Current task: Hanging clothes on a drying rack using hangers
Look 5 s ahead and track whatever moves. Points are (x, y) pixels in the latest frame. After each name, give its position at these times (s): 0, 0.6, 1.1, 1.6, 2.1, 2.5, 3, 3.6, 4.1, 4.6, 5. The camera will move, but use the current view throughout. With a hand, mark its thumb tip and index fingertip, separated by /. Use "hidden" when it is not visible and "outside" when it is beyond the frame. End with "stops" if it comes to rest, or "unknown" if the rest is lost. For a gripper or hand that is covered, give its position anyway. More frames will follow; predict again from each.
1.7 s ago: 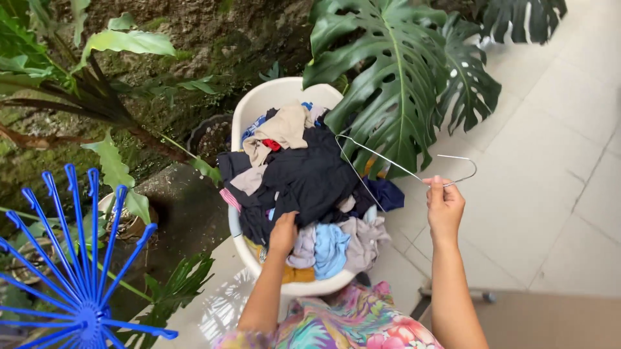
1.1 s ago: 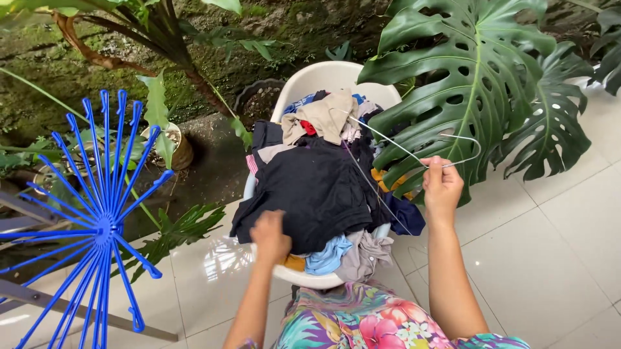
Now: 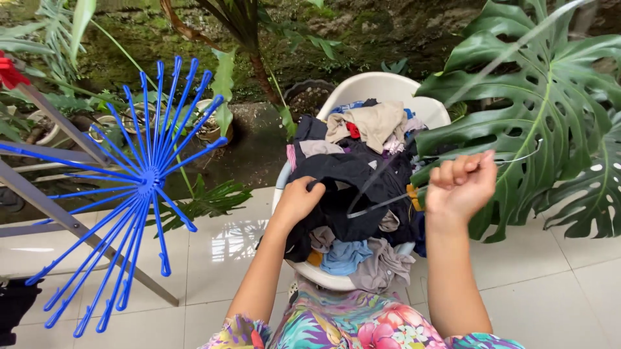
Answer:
white wire hanger: (461, 145) (354, 193) (339, 206) (329, 199) (310, 173) (309, 171) (283, 166) (323, 55) (363, 65) (387, 160) (379, 160)
black shorts: (338, 194) (333, 184) (330, 191) (320, 191) (304, 191) (286, 202) (295, 201) (296, 147) (313, 146) (322, 221) (326, 221)
left hand: (321, 185)/(319, 184) (291, 193)/(270, 188) (291, 203)/(291, 202) (261, 225)/(255, 209) (275, 212)/(242, 195) (213, 195)/(226, 180) (246, 174)/(229, 180) (265, 229)/(263, 229) (323, 202)/(310, 187) (289, 258)/(282, 265) (273, 269)/(273, 270)
right hand: (492, 154)/(470, 168) (393, 171)/(388, 191) (372, 184)/(381, 200) (364, 175)/(381, 190) (329, 155)/(343, 176) (331, 150)/(355, 167) (301, 156)/(322, 164) (384, 104)/(387, 99) (403, 133)/(400, 123) (389, 185)/(391, 179) (383, 162)/(385, 164)

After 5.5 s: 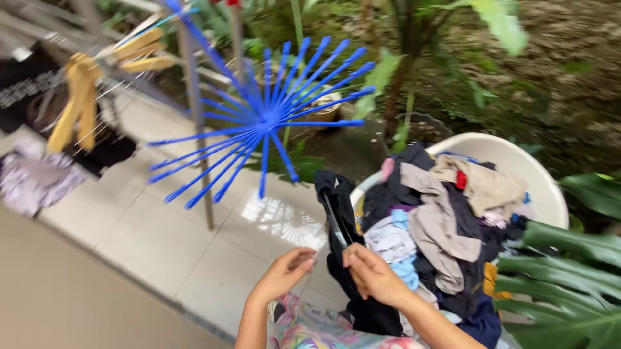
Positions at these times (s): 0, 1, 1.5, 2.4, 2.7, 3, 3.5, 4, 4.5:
white wire hanger: (337, 228) (98, 181) (15, 174) outside (6, 50) (13, 55) outside stops
black shorts: (351, 257) (83, 199) (31, 216) outside outside outside outside stops
grey wire hanger: hidden hidden hidden hidden hidden hidden (110, 95) (139, 101) (121, 89)
bunch of wooden hangers: (87, 82) (87, 82) (87, 82) (87, 82) (87, 82) (87, 82) (87, 82) (87, 82) (97, 73)
left hand: (312, 262)/(317, 254) (156, 240)/(130, 231) (55, 227)/(46, 245) (3, 93)/(6, 103) (20, 74)/(23, 83) (27, 78)/(27, 85) (63, 80)/(66, 76) (140, 120)/(148, 120) (143, 104)/(153, 105)
right hand: (350, 257)/(347, 266) (113, 204)/(119, 193) (51, 190)/(47, 181) (58, 119)/(62, 127) (63, 108)/(64, 116) (70, 108)/(69, 116) (113, 101)/(111, 101) (130, 121)/(140, 115) (132, 114)/(137, 109)

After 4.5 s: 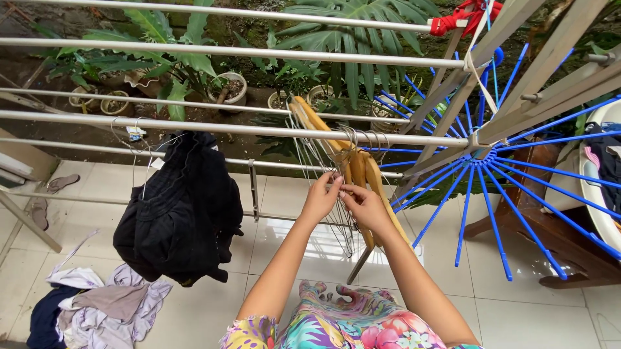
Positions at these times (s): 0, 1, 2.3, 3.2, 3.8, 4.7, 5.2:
grey wire hanger: (320, 170) (278, 225) (378, 248) outside outside outside (611, 171)
taupe shirt: hidden hidden hidden outside (593, 211) outside outside
bunch of wooden hangers: (354, 165) (360, 169) (309, 161) hidden hidden hidden hidden
black garment with small print: hidden hidden hidden outside outside outside (616, 248)
left hand: (340, 178)/(339, 175) (273, 210)/(282, 208) (352, 288)/(359, 296) (601, 314)/(598, 320) (613, 241)/(611, 248) outside (589, 195)/(590, 181)
right hand: (342, 195)/(339, 187) (356, 199)/(350, 193) (439, 244)/(444, 229) outside (620, 257)/outside outside outside

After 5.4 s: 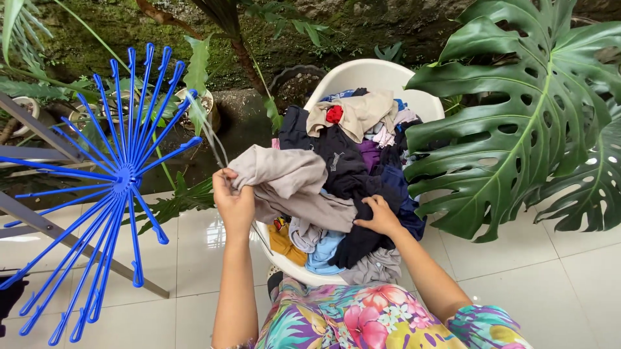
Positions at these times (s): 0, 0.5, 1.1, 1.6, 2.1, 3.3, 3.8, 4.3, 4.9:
grey wire hanger: (223, 165) (74, 182) (164, 147) (237, 158) (239, 163) (446, 182) (379, 163) (333, 85) (432, 60)
taupe shirt: (289, 186) (249, 174) (342, 137) (340, 171) (331, 203) (325, 196) (319, 209) (274, 197) (320, 143)
black garment with small print: (361, 204) (361, 192) hidden hidden (352, 182) stops
left hand: (245, 187)/(232, 178) (150, 181)/(132, 199) (224, 162)/(205, 170) (269, 189)/(258, 181) (270, 192)/(271, 184) (380, 213)/(379, 179) (312, 213)/(302, 225) (213, 209)/(211, 194) (206, 169)/(197, 144)
right hand: (354, 223)/(361, 201) (352, 213)/(346, 190) (441, 93)/(446, 68) (394, 162)/(395, 160) (338, 284)/(340, 277) (444, 191)/(441, 201) (354, 176)/(362, 169) (331, 117)/(344, 119) (435, 65)/(438, 66)

